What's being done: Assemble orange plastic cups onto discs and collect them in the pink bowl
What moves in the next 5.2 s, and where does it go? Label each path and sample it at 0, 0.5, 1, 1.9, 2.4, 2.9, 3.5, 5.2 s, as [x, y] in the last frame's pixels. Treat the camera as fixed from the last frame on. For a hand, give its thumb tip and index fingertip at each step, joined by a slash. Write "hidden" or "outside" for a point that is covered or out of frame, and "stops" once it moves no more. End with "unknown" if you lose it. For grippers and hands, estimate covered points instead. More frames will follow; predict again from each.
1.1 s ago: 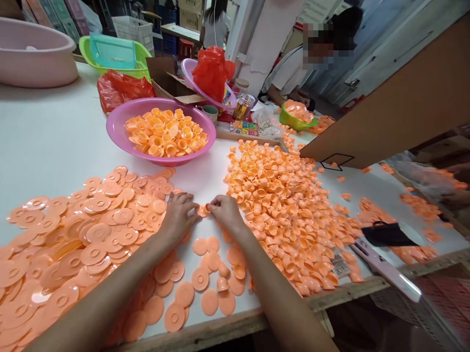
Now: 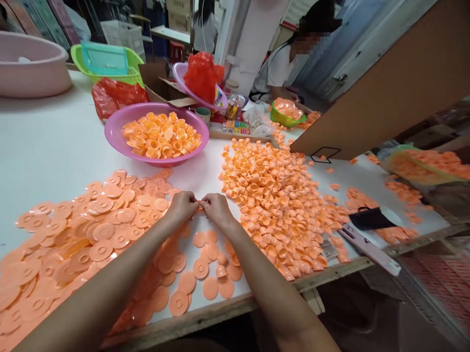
small orange plastic cup: hidden hidden hidden [229, 250] [215, 245] [207, 240] [199, 244] hidden
left hand: [199, 208]/[199, 210] [175, 147]/[170, 140] [194, 250]/[200, 252] [201, 251]/[204, 248] [201, 252]/[204, 248] [196, 252]/[200, 248] [201, 243]/[196, 253] unknown
right hand: [205, 206]/[202, 207] [233, 253]/[225, 259] [231, 257]/[226, 263] [229, 246]/[230, 247] [218, 240]/[217, 244] [207, 244]/[205, 248] [204, 246]/[203, 251] [224, 283]/[215, 270]

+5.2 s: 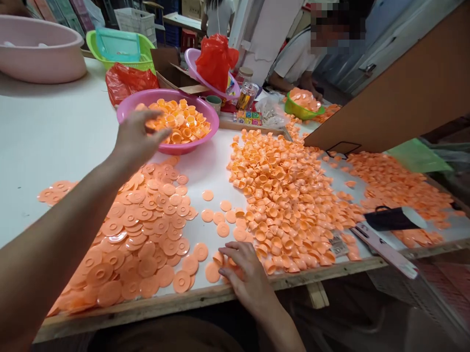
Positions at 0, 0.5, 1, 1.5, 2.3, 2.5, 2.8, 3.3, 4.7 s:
small orange plastic disc: hidden hidden [201, 238] [211, 241] [212, 233] [218, 232] [216, 230] hidden hidden
small orange plastic cup: hidden hidden hidden hidden hidden hidden hidden [239, 257] [229, 232]
right hand: [226, 264]/[219, 251] [224, 232]/[221, 229] [220, 238]/[215, 240] [230, 232]/[226, 235] [223, 231]/[220, 235] [224, 230]/[220, 235] [223, 230]/[218, 236] [248, 244]/[241, 240] [230, 228]/[232, 231]

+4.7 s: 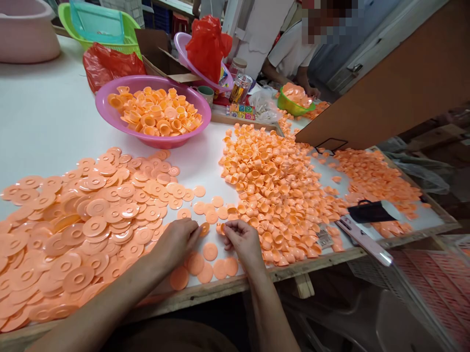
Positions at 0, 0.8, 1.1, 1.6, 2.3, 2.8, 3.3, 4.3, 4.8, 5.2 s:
small orange plastic cup: [221, 229] [205, 228] [205, 226] [201, 234] [197, 234] hidden hidden hidden hidden hidden
small orange plastic cup: hidden hidden hidden hidden hidden hidden [233, 211] [193, 219] [194, 218] [192, 215]
left hand: [200, 229]/[193, 242] [202, 232]/[204, 232] [205, 229]/[201, 235] [200, 228]/[200, 233] [194, 234]/[199, 226] [176, 132]/[168, 125] [193, 207]/[200, 207] [190, 225]/[189, 218] [190, 218]/[196, 218] [191, 218]/[194, 222]
right hand: [223, 225]/[225, 227] [210, 229]/[209, 234] [210, 228]/[208, 235] [204, 228]/[202, 233] [201, 239]/[195, 227] [222, 227]/[220, 213] [240, 208]/[233, 204] [198, 217]/[195, 220] stops

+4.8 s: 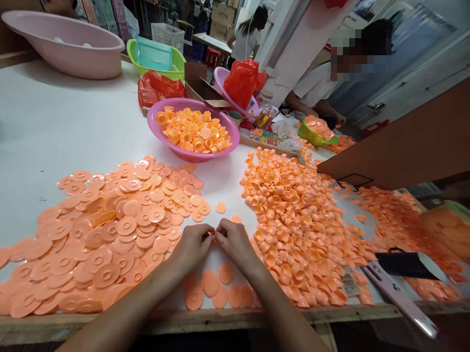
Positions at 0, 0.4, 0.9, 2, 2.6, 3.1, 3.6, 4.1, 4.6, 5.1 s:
small orange plastic cup: [214, 234] [212, 231] [213, 255] hidden hidden hidden hidden hidden hidden hidden
small orange plastic disc: [211, 234] [210, 231] [210, 249] hidden hidden hidden hidden hidden hidden hidden
small orange plastic cup: hidden hidden hidden [223, 238] [206, 230] [207, 227] [195, 142] hidden hidden hidden
small orange plastic disc: hidden hidden hidden [205, 233] [204, 231] [206, 226] [193, 141] hidden hidden hidden
small orange plastic cup: hidden hidden hidden hidden hidden hidden hidden [230, 245] [211, 239] [209, 235]
small orange plastic disc: hidden hidden hidden hidden [202, 255] [202, 255] [202, 255] [209, 247] [209, 242] [208, 236]
left hand: [210, 234]/[216, 235] [211, 233]/[213, 238] [215, 262]/[217, 247] [198, 233]/[203, 232] [200, 231]/[206, 233] [205, 227]/[204, 233] [202, 150]/[198, 149] [205, 249]/[210, 249] [208, 241]/[209, 247] [207, 238]/[205, 247]
right hand: [220, 233]/[218, 237] [216, 232]/[216, 236] [220, 255]/[219, 246] [229, 234]/[225, 235] [212, 228]/[211, 233] [210, 227]/[209, 231] [268, 244]/[256, 236] [235, 244]/[232, 245] [216, 243]/[215, 249] [212, 237]/[207, 242]

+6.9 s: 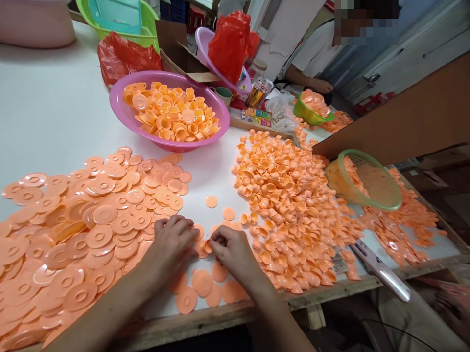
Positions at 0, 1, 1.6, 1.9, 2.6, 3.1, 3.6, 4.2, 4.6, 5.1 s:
small orange plastic cup: [209, 245] [198, 249] [200, 267] [193, 242] hidden hidden hidden hidden hidden hidden
small orange plastic disc: [200, 246] [197, 248] [198, 261] [190, 239] hidden hidden hidden hidden hidden hidden
small orange plastic cup: hidden hidden hidden hidden [255, 222] [203, 253] [200, 245] hidden hidden hidden
small orange plastic disc: hidden hidden hidden hidden [187, 247] [199, 254] [199, 245] hidden hidden hidden
small orange plastic cup: hidden hidden hidden hidden hidden [239, 217] [239, 217] [239, 217] [239, 217] [217, 238]
left hand: [196, 243]/[200, 237] [199, 250]/[192, 265] [199, 271]/[201, 255] [197, 241]/[194, 228] [184, 248]/[186, 253] [194, 252]/[197, 254] [201, 249]/[198, 260] [154, 247]/[159, 240] [178, 252]/[191, 244] [192, 251]/[193, 258]
right hand: [215, 241]/[213, 244] [205, 250]/[201, 255] [211, 266]/[210, 258] [232, 250]/[228, 240] [259, 220]/[255, 222] [209, 249]/[206, 256] [206, 248]/[204, 257] [225, 125]/[224, 121] [244, 220]/[242, 217] [227, 237]/[221, 237]

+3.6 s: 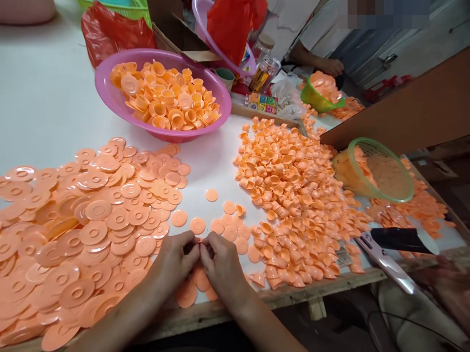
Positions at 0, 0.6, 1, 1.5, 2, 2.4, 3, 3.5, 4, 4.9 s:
small orange plastic cup: [240, 211] [240, 211] [240, 211] [217, 233] [202, 244] [197, 239] [190, 235] hidden hidden hidden
small orange plastic cup: hidden hidden hidden hidden hidden hidden hidden [256, 240] [209, 242] [186, 233]
small orange plastic disc: hidden hidden hidden hidden hidden hidden hidden [170, 227] [194, 245] [183, 233]
left hand: [200, 245]/[198, 256] [152, 244]/[157, 236] [177, 248]/[190, 240] [191, 247]/[192, 254] [192, 245]/[192, 252] [195, 242]/[196, 242] [187, 224]/[188, 218] [166, 223]/[169, 228] [190, 249]/[192, 246] [183, 235]/[182, 246]
right hand: [206, 244]/[204, 253] [223, 112]/[223, 109] [245, 215]/[243, 212] [227, 233]/[220, 233] [205, 241]/[205, 245] [205, 242]/[203, 248] [239, 229]/[234, 226] [255, 229]/[251, 218] [212, 238]/[207, 235] [192, 234]/[192, 242]

